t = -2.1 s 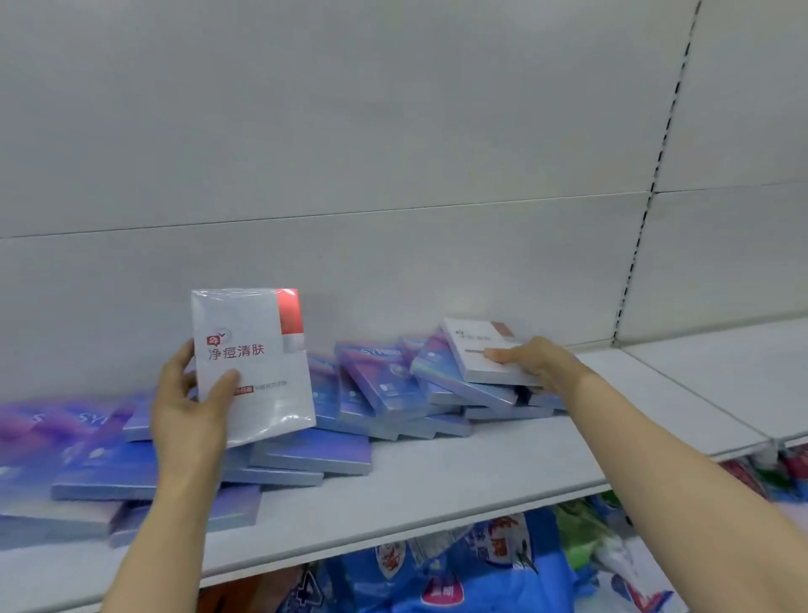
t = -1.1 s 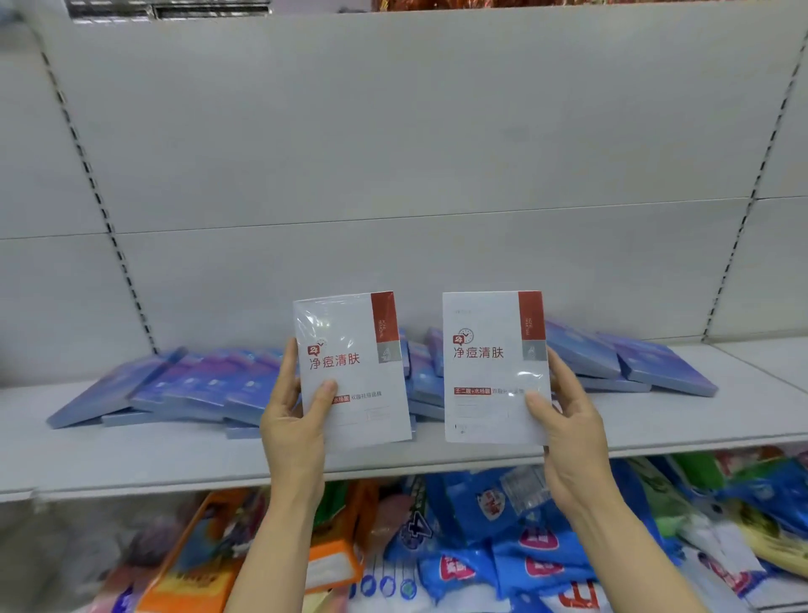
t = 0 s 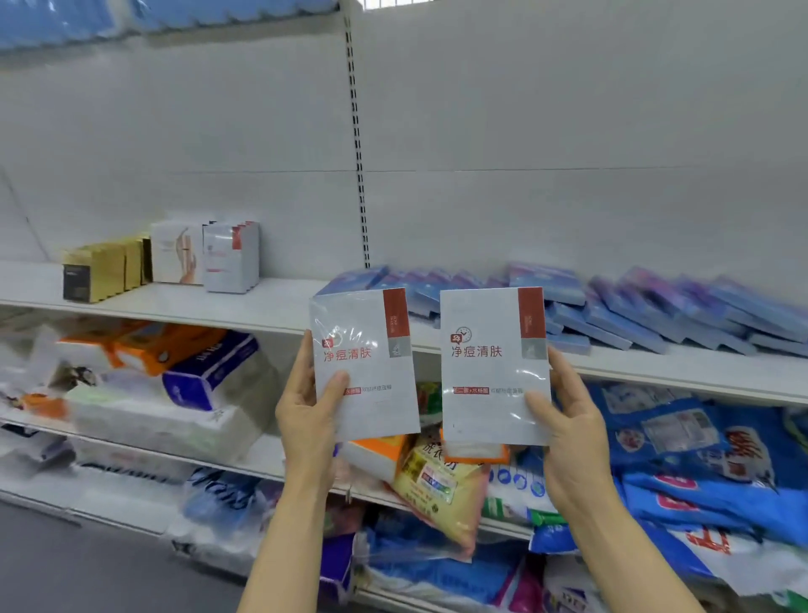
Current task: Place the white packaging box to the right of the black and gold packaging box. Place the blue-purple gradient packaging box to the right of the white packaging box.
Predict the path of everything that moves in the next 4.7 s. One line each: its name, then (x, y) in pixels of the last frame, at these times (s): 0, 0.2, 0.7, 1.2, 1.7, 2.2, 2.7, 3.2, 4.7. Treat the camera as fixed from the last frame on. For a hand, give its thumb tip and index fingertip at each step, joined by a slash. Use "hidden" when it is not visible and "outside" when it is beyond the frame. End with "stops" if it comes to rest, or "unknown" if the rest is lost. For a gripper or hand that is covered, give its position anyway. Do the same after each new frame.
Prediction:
white box with red corner: (366, 363) (299, 363) (177, 341) (171, 307) (196, 275) (210, 261) hidden hidden hidden
white box with red corner: (495, 365) (421, 359) (279, 341) (245, 307) (241, 290) (211, 274) (211, 266) stops
left hand: (346, 374)/(311, 335) (276, 371)/(245, 333) (150, 347)/(129, 314) (153, 309)/(131, 281) (183, 274)/(170, 251) (205, 266)/(198, 243) (214, 292)/(205, 252) (211, 293)/(204, 252) (349, 339)/(355, 310)
right hand: (526, 393)/(541, 345) (449, 384)/(467, 338) (302, 363)/(319, 325) (264, 321)/(278, 293) (255, 302)/(268, 279) (224, 284)/(238, 264) (220, 273)/(237, 250) (208, 252)/(240, 247) (383, 348)/(403, 333)

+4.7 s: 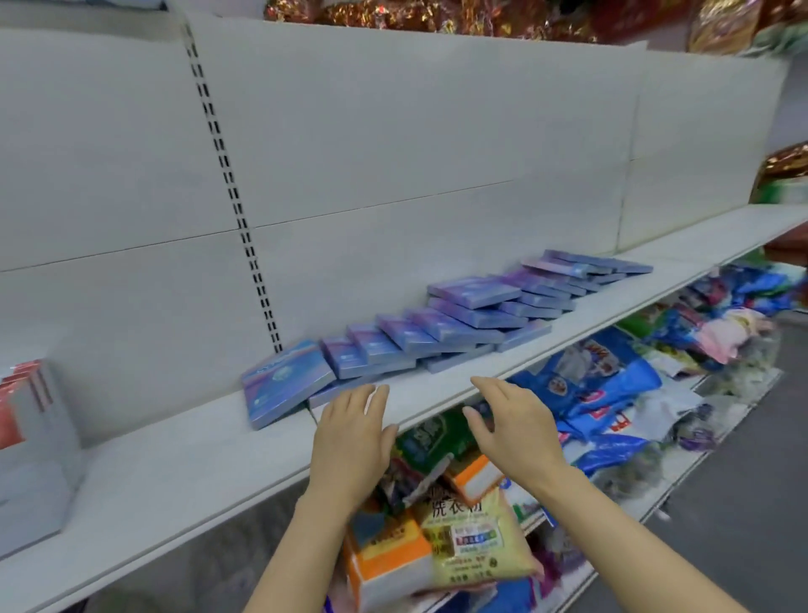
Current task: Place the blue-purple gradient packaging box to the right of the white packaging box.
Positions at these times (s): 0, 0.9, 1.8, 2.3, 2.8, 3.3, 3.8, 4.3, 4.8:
blue-purple gradient SYRINX box: (473, 292) (481, 292) (494, 290) (516, 278) (487, 303) (373, 398) (194, 406) (143, 393) (145, 384)
blue-purple gradient SYRINX box: (558, 267) (558, 267) (584, 261) (603, 236) (542, 277) (467, 327) (371, 332) (309, 345) (311, 349)
left hand: (391, 435)/(380, 395) (465, 287)/(449, 296) (459, 284)/(445, 275) (478, 285)/(461, 271) (429, 316)/(418, 291) (292, 424)/(269, 392) (102, 426)/(77, 395) (79, 407)/(67, 374) (155, 375)/(84, 366)
right hand: (467, 413)/(476, 384) (587, 322)/(594, 302) (611, 254)/(605, 263) (629, 257)/(627, 236) (586, 297)/(578, 267) (519, 350)/(509, 316) (421, 355)/(412, 312) (341, 371)/(335, 331) (339, 377)/(335, 339)

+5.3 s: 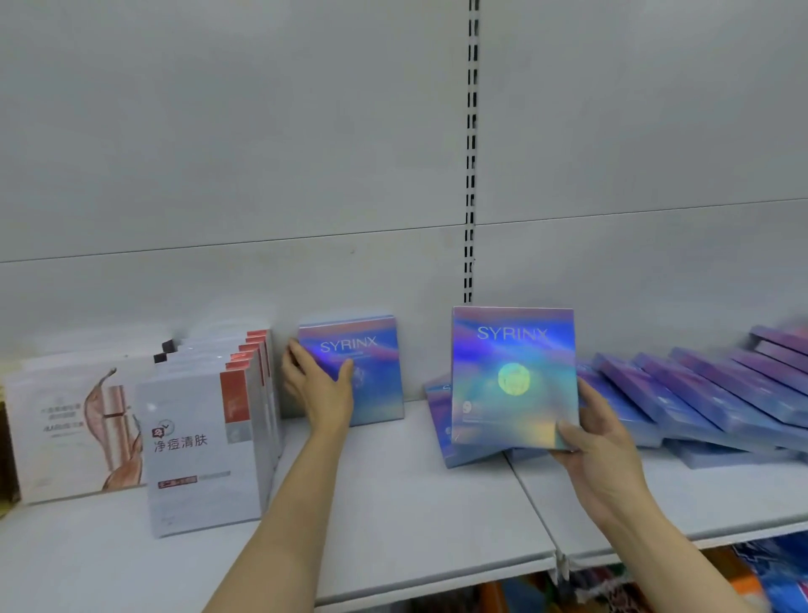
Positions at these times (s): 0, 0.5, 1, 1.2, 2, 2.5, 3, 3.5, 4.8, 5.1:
blue-purple gradient SYRINX box: (352, 372) (335, 327) stops
blue-purple gradient SYRINX box: (514, 378) (458, 368) (369, 351) (373, 354) (339, 364) (335, 406) (348, 408) (345, 403) (336, 391) (334, 391)
blue-purple gradient SYRINX box: (444, 423) (444, 423) (479, 413) (479, 412) (459, 375) (441, 357) (438, 359) (442, 359) (433, 364) (434, 364)
left hand: (349, 360)/(291, 345) (421, 364)/(418, 357) (337, 358)/(336, 351) (341, 359)/(341, 354) (300, 370)/(302, 370) (295, 407)/(297, 392) (314, 413)/(311, 398) (315, 407)/(309, 394) (334, 437)/(372, 332) (378, 434)/(389, 334)
right hand: (555, 430)/(559, 375) (501, 415)/(499, 360) (488, 448)/(471, 402) (450, 426)/(496, 390) (499, 376)/(500, 348) (477, 358)/(478, 334) (475, 358)/(473, 336) (389, 407)/(398, 370) (476, 368)/(477, 318) (475, 374)/(479, 341)

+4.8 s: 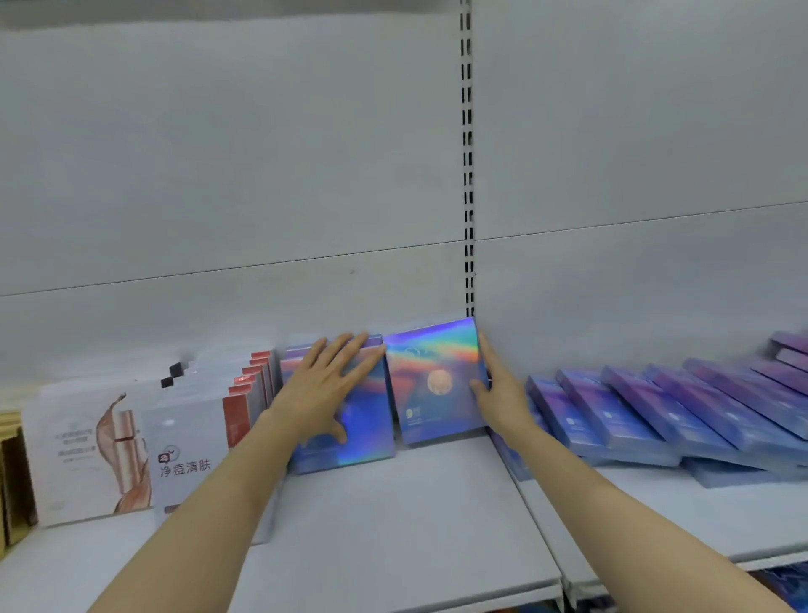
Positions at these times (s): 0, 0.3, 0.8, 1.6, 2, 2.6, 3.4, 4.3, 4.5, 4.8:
blue-purple gradient SYRINX box: (564, 416) (564, 416) (564, 416) (564, 416) (564, 416) (564, 416) (567, 420) (510, 394) (508, 413) (456, 436)
blue-purple gradient SYRINX box: (606, 411) (606, 411) (606, 411) (606, 411) (606, 411) (606, 411) (606, 411) (644, 475) (653, 478) (646, 481)
left hand: (339, 456)/(375, 350) (383, 454)/(391, 352) (480, 464)/(480, 388) (484, 453)/(484, 430) (466, 430)/(491, 405) (510, 432)/(498, 401) (577, 416)/(573, 413) (490, 419)/(497, 418) (473, 431)/(482, 429) (408, 447)/(421, 453)
right hand: (481, 384)/(481, 333) (480, 391)/(484, 357) (541, 485)/(547, 480) (571, 498)/(563, 467) (513, 478)/(499, 459) (552, 506)/(540, 468) (777, 475)/(719, 435) (668, 500)/(715, 444) (701, 497)/(734, 450) (722, 513)/(733, 460)

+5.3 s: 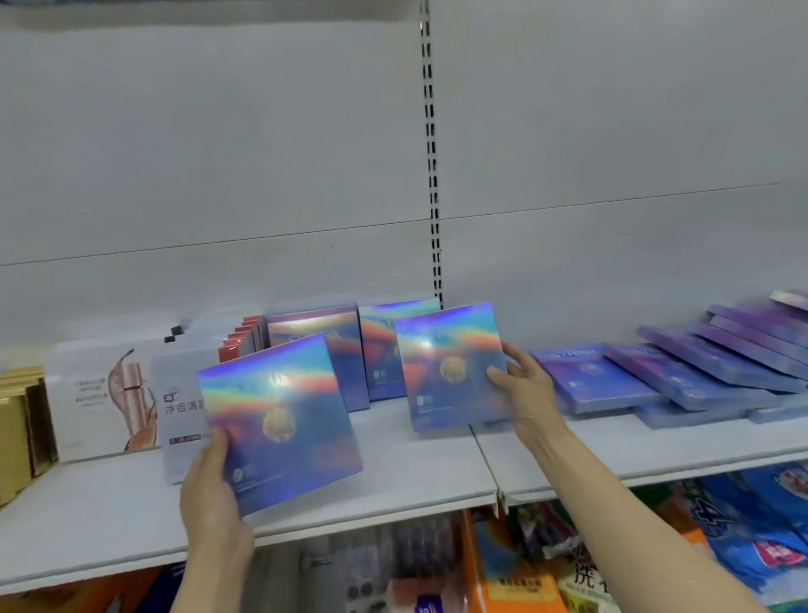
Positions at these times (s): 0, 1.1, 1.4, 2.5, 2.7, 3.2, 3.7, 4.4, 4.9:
blue-purple gradient SYRINX box: (280, 423) (332, 386) (334, 382) (310, 375) (321, 373) stops
blue-purple gradient SYRINX box: (453, 368) (410, 355) stops
blue-purple gradient SYRINX box: (682, 378) (682, 378) (682, 378) (682, 378) (682, 378) (682, 378) (670, 377) (597, 360) (587, 374)
blue-purple gradient SYRINX box: (717, 358) (717, 358) (717, 358) (717, 358) (717, 358) (717, 358) (717, 358) (734, 386) (723, 411)
left hand: (220, 422)/(227, 413) (281, 388)/(293, 393) (293, 383)/(293, 383) (371, 421)/(341, 364) (445, 432)/(422, 366) (602, 397)/(579, 359) (677, 379)/(645, 390) (567, 374)/(567, 372) (557, 407)/(552, 395)
right hand: (487, 376)/(493, 344) (432, 354)/(437, 331) (367, 403)/(366, 363) (427, 415)/(427, 382) (509, 423)/(511, 390) (676, 432)/(676, 401) (747, 440)/(737, 405) (744, 426)/(722, 414) (756, 415)/(789, 394)

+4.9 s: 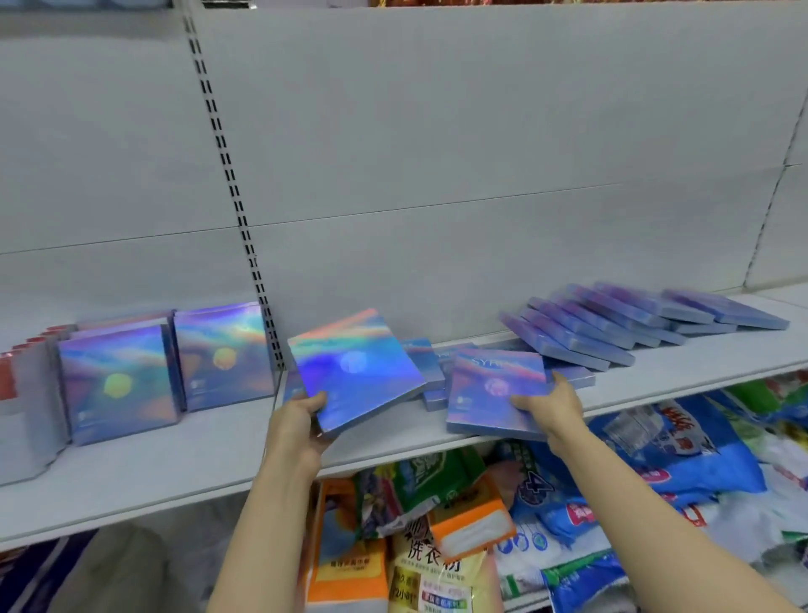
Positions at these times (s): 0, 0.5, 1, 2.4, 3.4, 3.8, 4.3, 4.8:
blue-purple gradient SYRINX box: (355, 367) (256, 384) (109, 418) (108, 393) (116, 387) (111, 392) stops
blue-purple gradient SYRINX box: (497, 392) (435, 382) (293, 395) (217, 377) (219, 369) stops
left hand: (326, 398)/(326, 387) (204, 405)/(207, 416) (42, 437)/(55, 434) (135, 429)/(140, 384) (147, 430)/(155, 382) (202, 421)/(201, 378) (362, 381)/(349, 351) (377, 376)/(363, 376)
right hand: (510, 394)/(548, 374) (469, 394)/(480, 357) (319, 404)/(331, 362) (242, 385)/(252, 346) (247, 386)/(264, 336) (280, 384)/(293, 353) (416, 383)/(424, 354) (424, 367)/(435, 363)

